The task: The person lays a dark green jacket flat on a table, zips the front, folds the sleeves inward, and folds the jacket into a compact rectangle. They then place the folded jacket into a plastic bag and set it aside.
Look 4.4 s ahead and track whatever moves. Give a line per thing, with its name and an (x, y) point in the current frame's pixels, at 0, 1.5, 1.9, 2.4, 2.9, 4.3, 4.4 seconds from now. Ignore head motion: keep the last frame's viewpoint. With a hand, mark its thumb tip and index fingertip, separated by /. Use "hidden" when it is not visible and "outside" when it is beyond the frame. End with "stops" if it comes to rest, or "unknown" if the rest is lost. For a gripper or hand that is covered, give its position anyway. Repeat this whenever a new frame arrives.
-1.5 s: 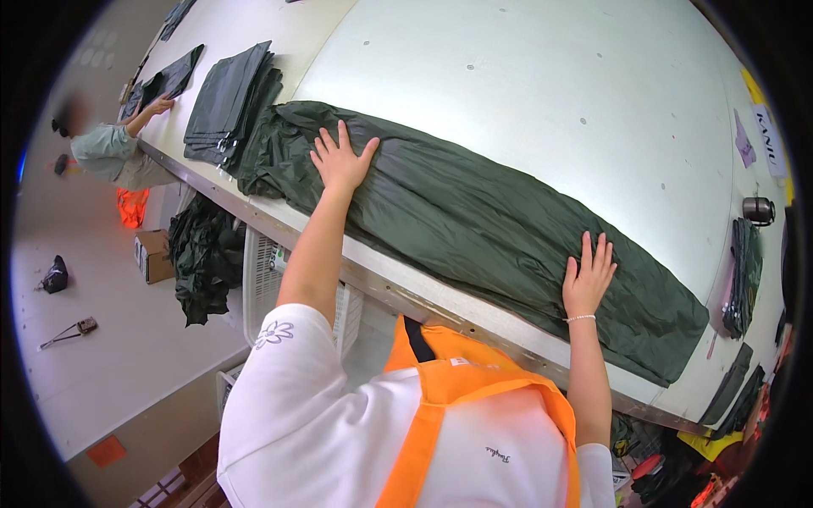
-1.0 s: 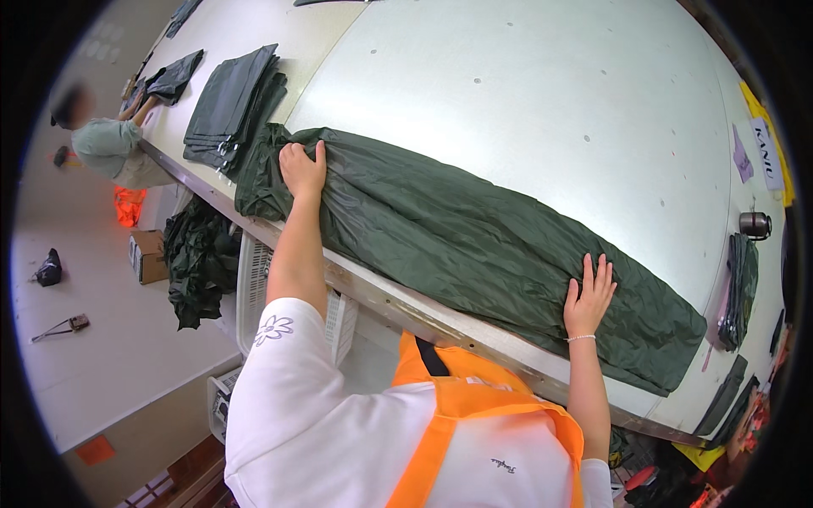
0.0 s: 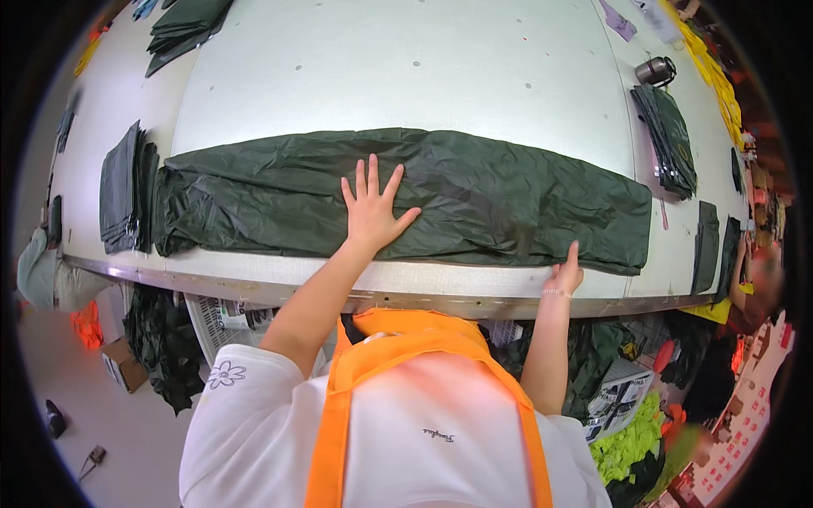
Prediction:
dark green rain garment: (406, 197) (309, 163) (303, 183) (289, 192) (249, 180) (278, 183) (280, 184)
left hand: (416, 210)/(401, 166) (422, 206)/(423, 182) (422, 285)/(416, 267) (263, 175)/(238, 151) (189, 220)/(181, 231) (217, 234)/(238, 236) (226, 232)/(246, 236)
right hand: (576, 245)/(572, 249) (439, 107)/(450, 124) (383, 181)/(373, 145) (385, 195)/(376, 156) (269, 103)/(273, 91) (238, 122)/(260, 122) (243, 120)/(262, 119)

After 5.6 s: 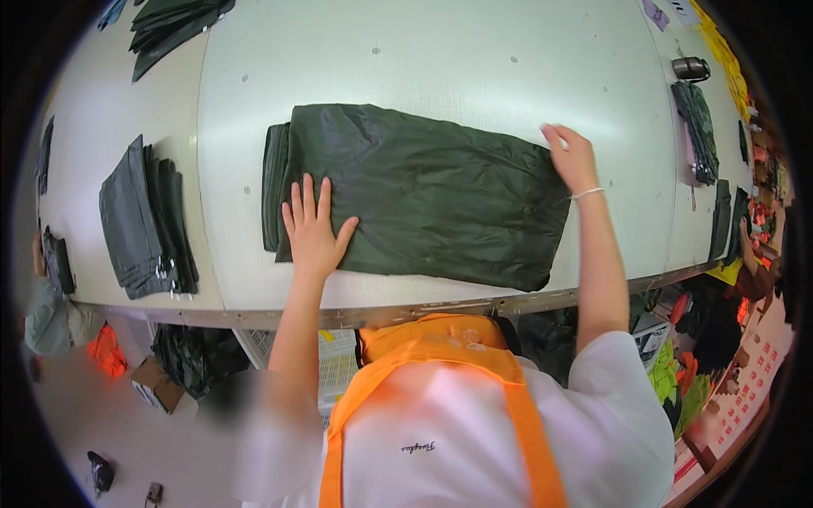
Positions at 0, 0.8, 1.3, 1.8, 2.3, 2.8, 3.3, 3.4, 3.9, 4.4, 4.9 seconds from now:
dark green rain garment: (419, 197) (430, 191) (425, 192) (436, 194) (433, 191) (427, 190) stops
left hand: (353, 218)/(327, 179) (380, 146)/(360, 109) unknown
right hand: (538, 127)/(539, 134) (511, 212)/(523, 189) (455, 204)/(460, 203) (524, 219)/(525, 215) (480, 214)/(482, 210) (482, 209)/(483, 208) (471, 208)/(475, 206) (465, 217)/(471, 214) (485, 222)/(499, 221) (490, 200)/(490, 207) (526, 326)/(535, 316)

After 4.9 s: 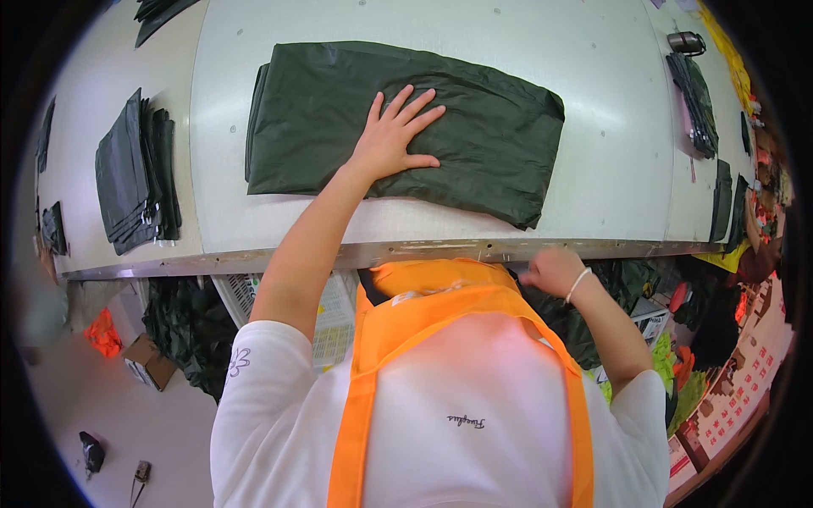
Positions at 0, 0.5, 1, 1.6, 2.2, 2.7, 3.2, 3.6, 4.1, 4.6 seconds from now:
dark green rain garment: (406, 130) (401, 121) (413, 126) (412, 125) (413, 125) (414, 125) (436, 127) (427, 136) (435, 132) (445, 132)
pink thread snips: (692, 169) (692, 169) (692, 169) (692, 169) (692, 169) (692, 169) (692, 169) (692, 169) (689, 162) (582, 156)
right hand: (518, 273)/(528, 263) (446, 147)/(450, 149) (551, 164)/(561, 153) (475, 140)/(475, 140) (484, 134)/(488, 135) (468, 176)/(466, 164) (611, 173)/(616, 164) (668, 167)/(673, 165) (684, 158)/(686, 161) (535, 158)/(537, 144)

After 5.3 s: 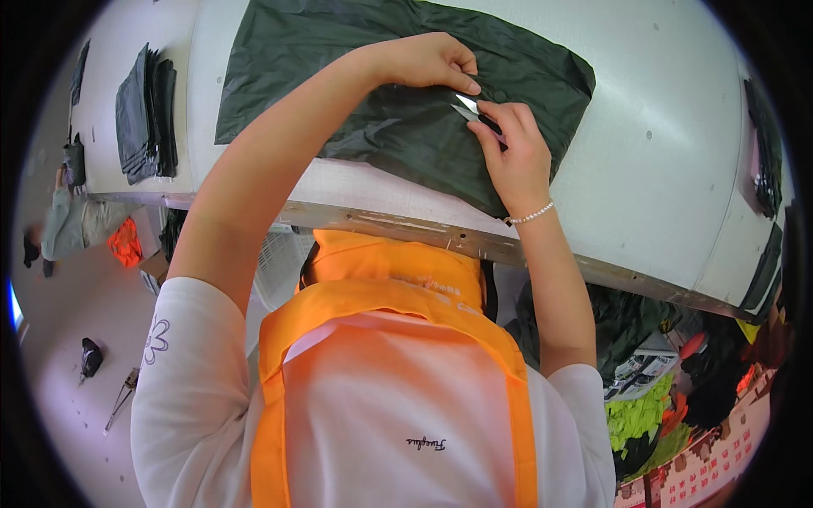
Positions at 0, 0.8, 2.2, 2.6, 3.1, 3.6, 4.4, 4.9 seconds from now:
dark green rain garment: (413, 95) (414, 100) (413, 94) (403, 90) (401, 94) (401, 93) (408, 82) (391, 65)
pink thread snips: (480, 117) (481, 110) (656, 159) (658, 177) stops
left hand: (477, 93)/(458, 89) (480, 93)/(461, 90) (423, 113)/(410, 55) (418, 104)/(406, 48) (417, 99)/(405, 46) unknown
right hand: (472, 125)/(483, 111) (476, 122)/(487, 110) (643, 146)/(655, 144) (558, 135)/(589, 110) (486, 184)/(489, 183) (481, 188)/(484, 189) (531, 153)/(561, 134) (551, 72)/(581, 49)

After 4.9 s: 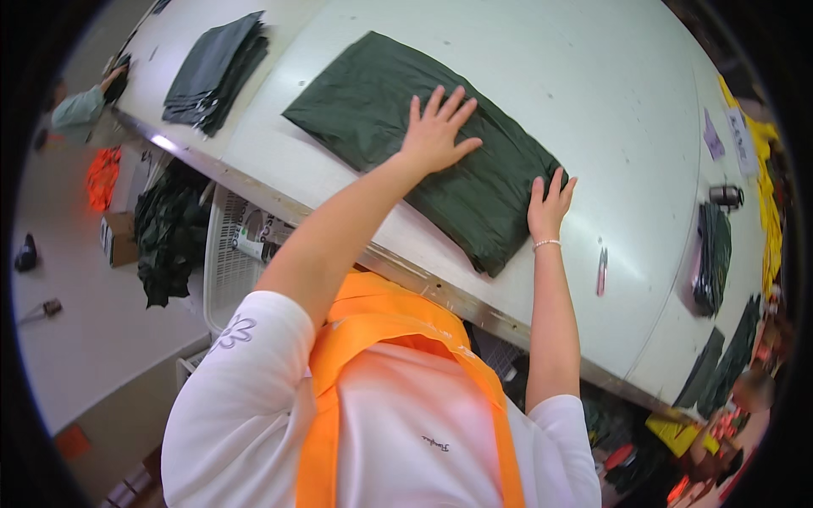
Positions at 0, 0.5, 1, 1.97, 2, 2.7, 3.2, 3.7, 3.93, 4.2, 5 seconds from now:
dark green rain garment: (432, 142) (429, 158) (448, 172) (441, 178) (440, 179) (459, 176) (451, 195) (447, 221) (448, 225) (447, 228) (356, 101)
left hand: (474, 145)/(470, 103) (464, 156)/(467, 123) (459, 197)/(476, 189) (381, 138)/(349, 119) (375, 127)/(353, 120) (369, 228)/(379, 207) (442, 169)/(448, 128) (395, 261)/(359, 214) (397, 274)/(371, 245) (396, 259)/(374, 249) (378, 173)/(376, 148)
right hand: (537, 182)/(563, 169) (509, 236)/(541, 208) (442, 99)/(462, 98) (506, 150)/(525, 155) (508, 134)/(516, 145) (521, 262)/(520, 204) (471, 159)/(487, 129) (455, 263)/(500, 230) (458, 270)/(522, 247) (473, 260)/(526, 240) (342, 145)/(355, 95)

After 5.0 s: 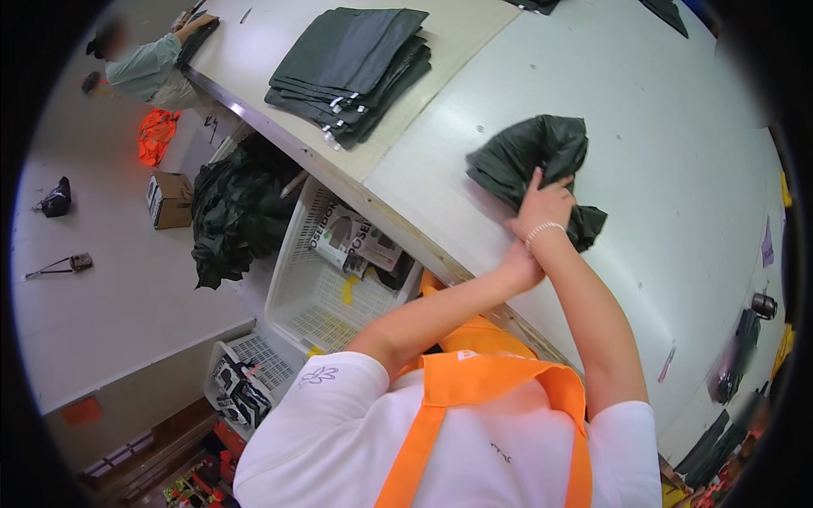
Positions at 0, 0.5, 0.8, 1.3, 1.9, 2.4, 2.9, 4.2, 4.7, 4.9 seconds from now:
dark green rain garment: (540, 175) (539, 177) (618, 259) (605, 338) (580, 287) (594, 312) hidden (577, 267) (583, 289) (570, 287)
dark green storage pouch: (346, 57) (341, 53) (522, 155) (581, 239) (619, 229) (615, 256) (587, 252) (611, 242) (612, 253) (608, 250)
left hand: (551, 261)/(554, 236) (397, 83)/(389, 61) (522, 239)/(530, 213) (558, 254)/(560, 252) (537, 235)/(541, 214) (550, 341)/(547, 337) (586, 332)/(592, 328) (551, 294)/(555, 297) (571, 293)/(590, 278) (552, 292)/(562, 259)
right hand: (516, 216)/(539, 168) (548, 216)/(541, 178) (614, 266)/(622, 261) (576, 381)/(600, 351) (578, 305)/(591, 278) (603, 300)/(604, 295) (566, 284)/(570, 269) (613, 278)/(615, 263) (591, 295)/(597, 277) (582, 297)/(592, 283)

